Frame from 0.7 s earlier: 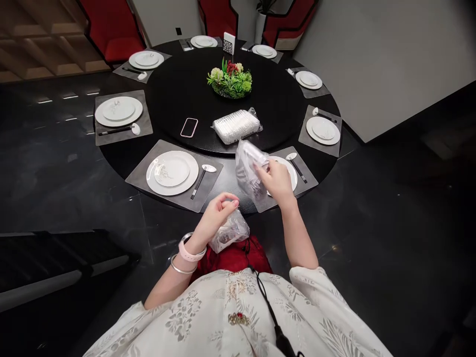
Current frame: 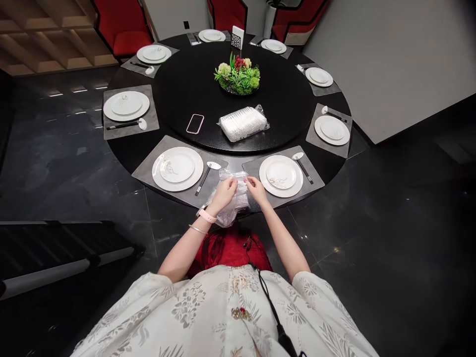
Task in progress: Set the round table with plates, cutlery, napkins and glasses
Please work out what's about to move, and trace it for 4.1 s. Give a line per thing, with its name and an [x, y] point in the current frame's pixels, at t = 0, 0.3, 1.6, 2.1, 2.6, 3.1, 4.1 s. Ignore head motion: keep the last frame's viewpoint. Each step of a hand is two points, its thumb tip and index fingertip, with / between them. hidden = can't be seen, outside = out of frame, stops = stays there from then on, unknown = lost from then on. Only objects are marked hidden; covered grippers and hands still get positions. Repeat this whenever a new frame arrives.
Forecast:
clear plastic bag of wet wipe packets: [226, 212] [224, 213] [221, 212] [218, 231] [209, 237] [207, 244] [243, 214]
clear bag of slim white sachets: [237, 188] [235, 188] [236, 184] [233, 198] [215, 206] [215, 212] [271, 232]
wet wipe packet with printed picture: hidden hidden hidden hidden [227, 234] [266, 198] [265, 201]
left hand: [236, 181]/[234, 190] [230, 182]/[228, 191] [234, 175]/[233, 186] [223, 191]/[223, 201] [207, 201]/[207, 209] [211, 209]/[209, 213] [271, 242]/[273, 247]
right hand: [245, 181]/[245, 179] [237, 184]/[237, 175] [234, 216]/[224, 208] unknown

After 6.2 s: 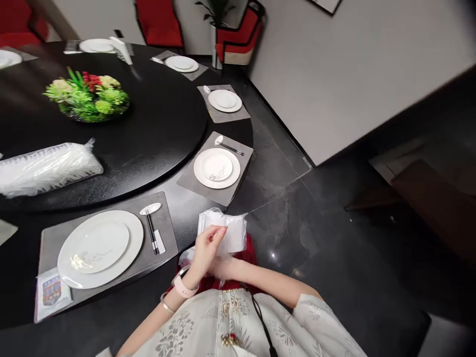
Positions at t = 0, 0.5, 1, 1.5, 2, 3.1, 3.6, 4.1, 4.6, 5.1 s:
clear plastic bag of wet wipe packets: [190, 259] [236, 248] [238, 246] [229, 191] [268, 169] [261, 148] [279, 121] [299, 110] [287, 107] [268, 101]
clear bag of slim white sachets: [225, 231] [211, 236] [225, 225] [253, 192] [280, 158] [273, 140] [279, 113] [287, 104] [276, 102] [275, 95]
slim white sachet: hidden hidden hidden hidden [265, 135] [242, 151] stops
wet wipe packet with printed picture: hidden hidden hidden hidden hidden hidden hidden hidden [254, 107] [243, 112]
left hand: [225, 230]/[227, 231] [213, 237]/[210, 237] [232, 227]/[234, 229] [264, 196]/[267, 200] [286, 159]/[287, 161] [277, 138]/[278, 142] [283, 110]/[281, 114] [286, 101]/[284, 106] [279, 100]/[277, 105] [281, 92]/[282, 97]
right hand: [206, 247]/[198, 260] [227, 194]/[233, 196] [225, 193]/[227, 195] [257, 190]/[254, 188] [261, 126]/[258, 124] [255, 135]/[252, 136] unknown

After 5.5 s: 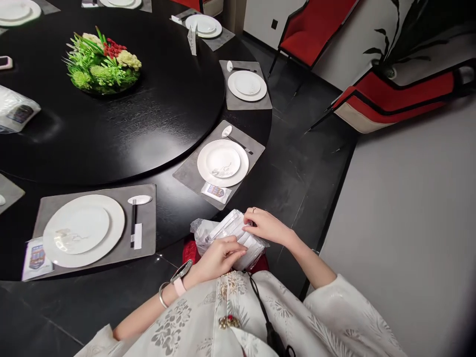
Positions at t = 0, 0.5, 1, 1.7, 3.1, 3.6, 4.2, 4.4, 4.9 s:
clear plastic bag of wet wipe packets: [202, 232] [270, 205] [259, 182] [277, 146] [317, 92] [313, 95] [311, 94] [311, 91] [309, 89]
clear bag of slim white sachets: [238, 236] [296, 210] [282, 175] [292, 130] [303, 81] [298, 91] [297, 91] [298, 87] [296, 86]
slim white sachet: hidden [291, 162] [258, 142] [251, 147] stops
wet wipe packet with printed picture: hidden hidden hidden hidden hidden [286, 72] [262, 106] [264, 105] [259, 103]
left hand: [245, 251]/[248, 256] [303, 218]/[302, 221] [293, 177]/[294, 184] [297, 125]/[298, 132] [309, 76]/[307, 82] [305, 87]/[304, 94] [303, 87]/[303, 93] [304, 83]/[304, 89] [303, 82]/[303, 89]
right hand: [243, 228]/[244, 227] [304, 148]/[305, 150] [259, 135]/[252, 136] [287, 121]/[285, 124] [312, 100]/[314, 101] [300, 71]/[293, 71] [273, 104]/[275, 105] [271, 103]/[269, 105] [262, 107]/[255, 106]

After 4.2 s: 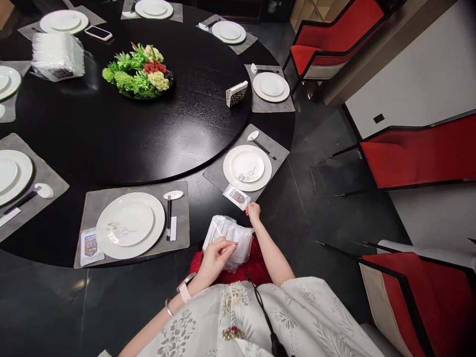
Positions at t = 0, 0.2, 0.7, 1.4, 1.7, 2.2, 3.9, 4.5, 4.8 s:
clear plastic bag of wet wipe packets: [232, 266] [236, 263] [237, 258] [277, 221] [289, 200] [305, 173] [336, 91] [343, 97] [347, 97]
clear bag of slim white sachets: [230, 239] [236, 236] [234, 234] [295, 215] [332, 209] [326, 170] [348, 72] [345, 76] [345, 79]
left hand: [235, 246]/[238, 247] [241, 243]/[243, 246] [241, 240]/[243, 243] [311, 227]/[311, 229] [338, 216]/[334, 218] [339, 172]/[338, 177] [354, 69]/[349, 74] [349, 72]/[345, 78] [349, 74]/[345, 80]
right hand: [248, 204]/[248, 207] [245, 203]/[244, 202] [232, 199]/[228, 191] [304, 216]/[300, 217] [336, 200]/[334, 199] [279, 145]/[279, 144] [332, 92]/[326, 93] [329, 98]/[319, 98] [330, 96]/[323, 99]

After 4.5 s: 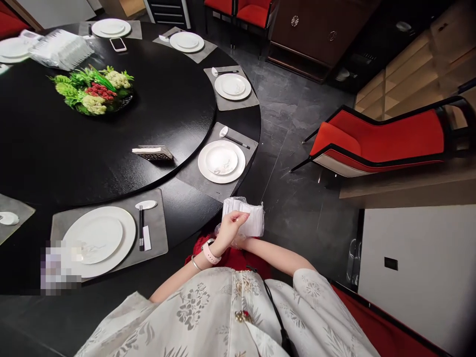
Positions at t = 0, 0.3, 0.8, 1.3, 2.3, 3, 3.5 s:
clear plastic bag of wet wipe packets: [232, 239] [234, 244] [197, 241] [184, 246] [201, 221] [241, 173] [261, 149]
clear bag of slim white sachets: [245, 216] [243, 219] [216, 228] [208, 236] [226, 208] [288, 165] [276, 143]
wet wipe packet with printed picture: hidden hidden [254, 184] [215, 192] stops
left hand: [248, 216]/[249, 217] [247, 218]/[248, 219] [222, 228]/[225, 229] [211, 236]/[214, 239] [234, 214]/[237, 218] [297, 165]/[297, 169] [287, 141]/[289, 146]
right hand: [233, 221]/[230, 211] [229, 221]/[226, 217] [266, 190]/[271, 194] [214, 180]/[212, 182] [229, 202]/[227, 203] [286, 162]/[284, 161] [243, 131]/[241, 133]

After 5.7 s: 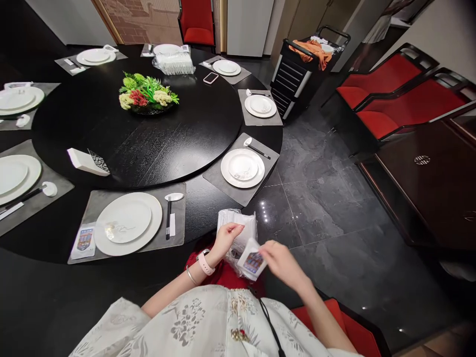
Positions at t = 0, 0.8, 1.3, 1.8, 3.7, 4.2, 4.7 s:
clear plastic bag of wet wipe packets: [236, 258] [217, 224] [266, 198] hidden [330, 123] [328, 122] [301, 127]
clear bag of slim white sachets: [238, 228] [239, 219] [281, 198] [308, 178] [331, 114] [312, 116] [305, 120]
wet wipe packet with printed picture: [253, 260] [239, 194] stops
slim white sachet: hidden hidden hidden [304, 169] [269, 154] stops
wet wipe packet with printed picture: hidden hidden hidden hidden hidden [334, 106] [279, 112]
left hand: [243, 227]/[244, 229] [248, 225]/[248, 230] [295, 201]/[295, 206] [316, 177]/[315, 182] [337, 110]/[335, 115] [318, 111]/[315, 116] [310, 117]/[310, 121]
right hand: [263, 253]/[259, 260] [250, 196]/[250, 196] [283, 196]/[281, 191] [307, 166]/[307, 167] unknown

